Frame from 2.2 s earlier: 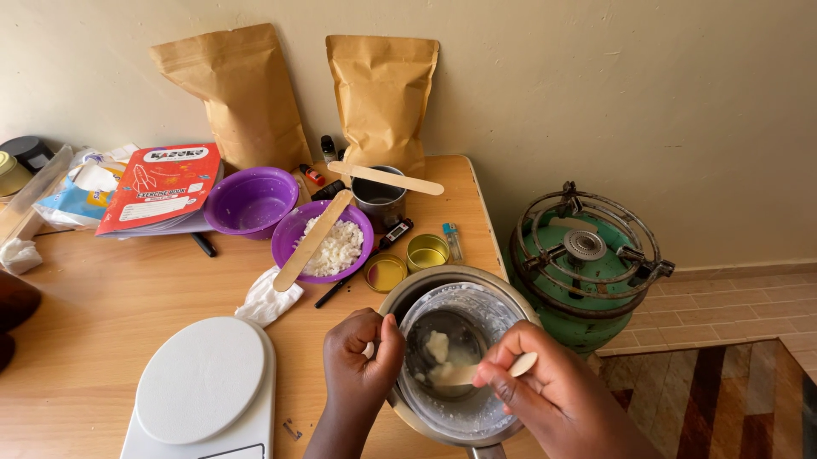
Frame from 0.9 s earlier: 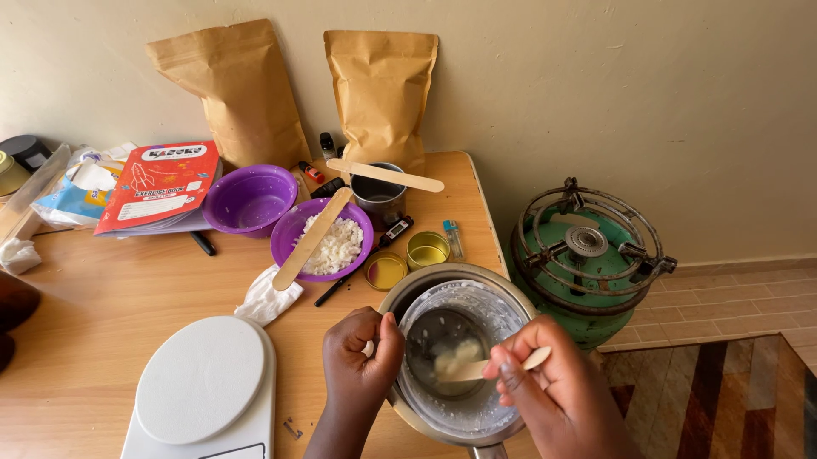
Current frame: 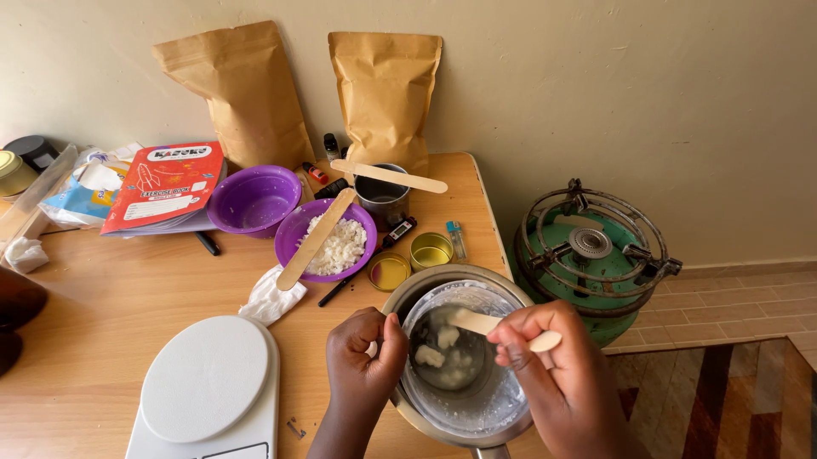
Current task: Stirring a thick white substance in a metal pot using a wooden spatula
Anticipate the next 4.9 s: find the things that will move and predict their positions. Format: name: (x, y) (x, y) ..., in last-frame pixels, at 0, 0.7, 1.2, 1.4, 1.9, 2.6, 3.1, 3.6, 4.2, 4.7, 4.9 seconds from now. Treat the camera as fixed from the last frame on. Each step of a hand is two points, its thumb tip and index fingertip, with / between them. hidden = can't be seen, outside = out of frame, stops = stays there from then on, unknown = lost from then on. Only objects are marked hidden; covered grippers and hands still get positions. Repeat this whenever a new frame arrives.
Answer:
wooden stirring spatula: (503, 330) (509, 352) (478, 360) (506, 354) (468, 372) (499, 339) (491, 337) (475, 376) (503, 334) (472, 385) (493, 389)
right hand: (513, 338)/(511, 341) (519, 353)/(520, 358) (485, 372)/(493, 372) (509, 350)/(510, 355) (470, 377)/(463, 382) (497, 359)/(501, 350) (488, 355)/(481, 346) (482, 394)/(476, 393) (518, 348)/(499, 339) (473, 421)/(470, 418) (492, 407)/(487, 409)

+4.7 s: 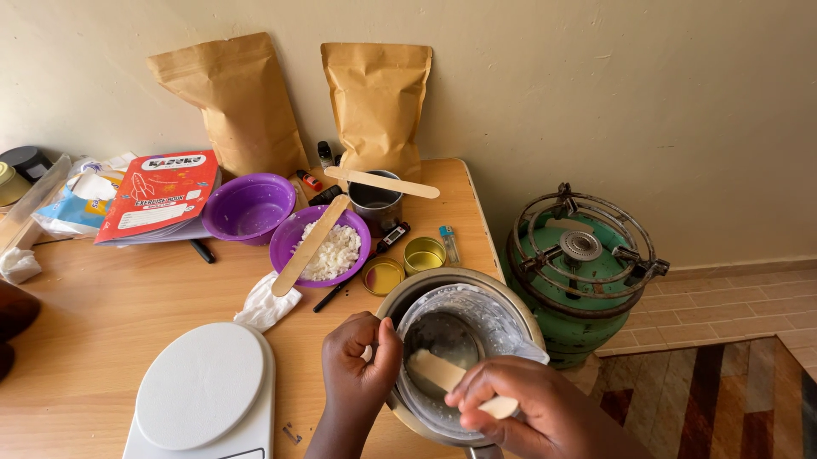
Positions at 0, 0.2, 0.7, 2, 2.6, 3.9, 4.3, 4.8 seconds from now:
wooden stirring spatula: (462, 384) (483, 387) (479, 357) (488, 341) (474, 387) (512, 368) (562, 391) (522, 407)
right hand: (464, 418)/(461, 416) (482, 403)/(478, 406) (509, 342)/(487, 343) (504, 356)/(489, 349) (482, 396)/(485, 408) (556, 352)/(535, 355) (634, 421)/(615, 408) (578, 452)/(588, 434)

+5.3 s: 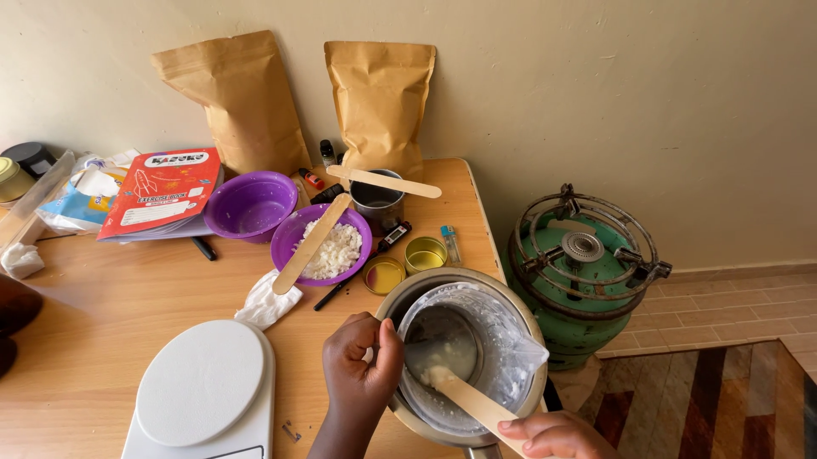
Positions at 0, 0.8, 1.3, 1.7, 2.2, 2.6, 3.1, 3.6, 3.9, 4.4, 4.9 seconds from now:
wooden stirring spatula: (492, 416) (539, 392) (505, 414) (505, 416) (501, 374) (498, 383) (479, 360) (505, 367) (510, 388) (501, 407) (511, 401)
right hand: outside/(527, 455) (569, 392)/(554, 396) (518, 443)/(490, 399) outside/(497, 441) (537, 361)/(505, 361) (514, 385)/(494, 372) (482, 405)/(478, 395) (553, 351)/(517, 346) (530, 389)/(525, 387) (496, 430)/(512, 421) (526, 434)/(507, 420)

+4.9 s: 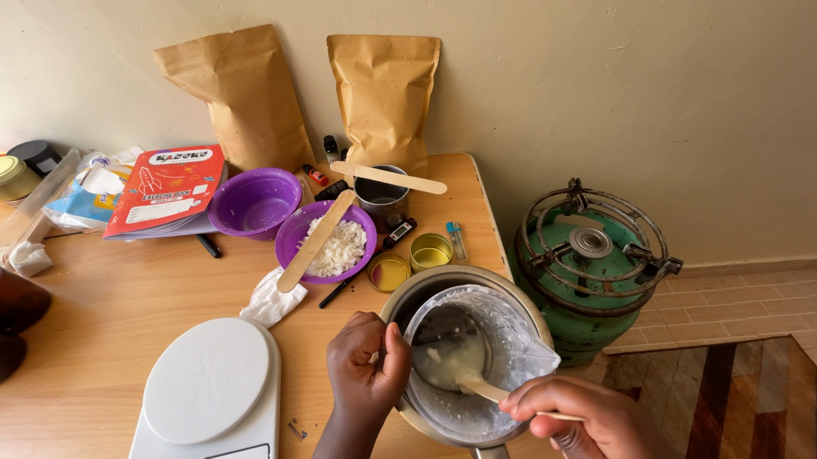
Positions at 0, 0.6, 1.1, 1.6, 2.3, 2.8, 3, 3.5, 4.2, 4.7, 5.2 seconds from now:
wooden stirring spatula: (517, 402) (521, 362) (532, 342) (496, 335) (493, 355) (519, 360) (515, 335) (519, 327) (507, 329) (501, 337) (479, 372)
right hand: (532, 436)/(513, 421) (539, 377)/(517, 370) (561, 338)/(539, 334) (535, 373)/(505, 353) (516, 377)/(515, 370) (524, 364)/(539, 354) (521, 362)/(526, 350) (550, 328)/(535, 319) (535, 338)/(519, 325) (525, 353)/(511, 337) (496, 383)/(486, 389)

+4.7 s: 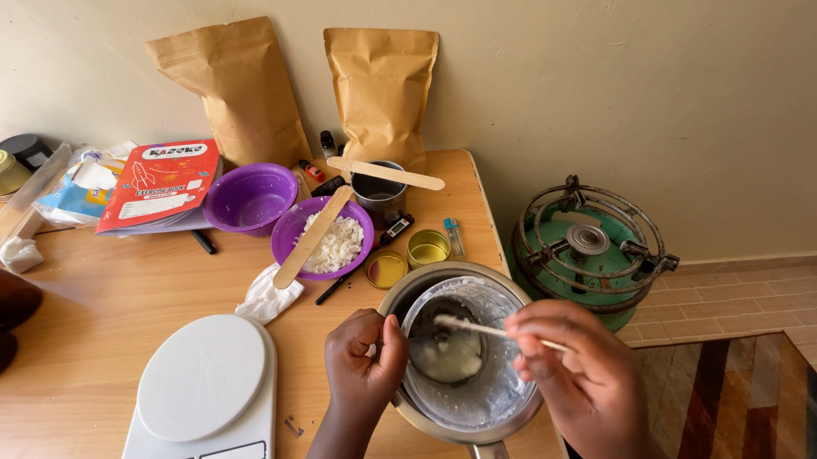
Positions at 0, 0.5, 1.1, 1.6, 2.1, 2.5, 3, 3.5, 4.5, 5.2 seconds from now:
wooden stirring spatula: (503, 334) (480, 370) (484, 357) (503, 353) (519, 344) (513, 341) (493, 397) (509, 391) (495, 358) (487, 353)
right hand: (528, 351)/(513, 335) (498, 381)/(488, 386) (511, 368)/(485, 351) (547, 376)/(488, 350) (548, 349)/(521, 336) (540, 346)/(530, 342) (494, 419)/(476, 402) (506, 421)/(516, 437) (519, 366)/(496, 366) (511, 365)/(503, 329)

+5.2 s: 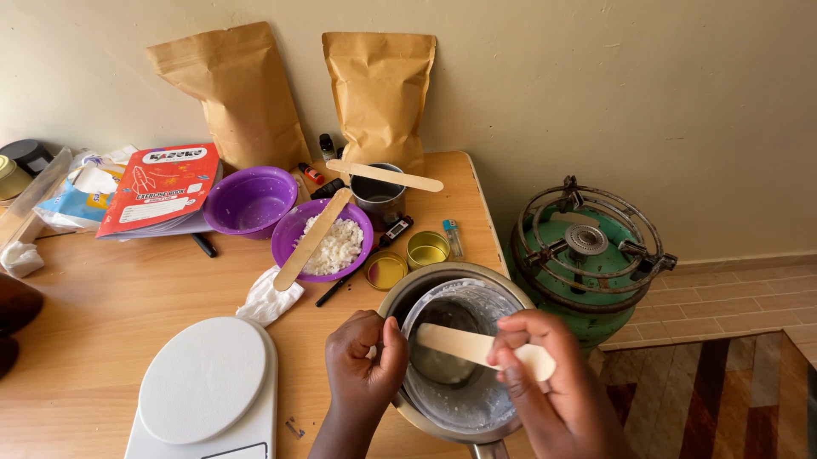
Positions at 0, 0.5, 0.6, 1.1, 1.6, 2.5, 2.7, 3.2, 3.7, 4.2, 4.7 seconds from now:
wooden stirring spatula: (485, 351) (482, 337) (483, 347) (500, 343) (472, 347) (487, 357) (493, 348) (484, 352) (511, 364) (504, 353) (491, 362)
right hand: (508, 362)/(500, 326) (519, 398)/(474, 332) (500, 394)/(457, 355) (521, 360)/(495, 343) (494, 388)/(463, 360) (503, 391)/(481, 378) (498, 382)/(486, 371) (501, 375)/(485, 354) (514, 394)/(491, 354) (502, 385)/(496, 369) (496, 373)/(481, 366)

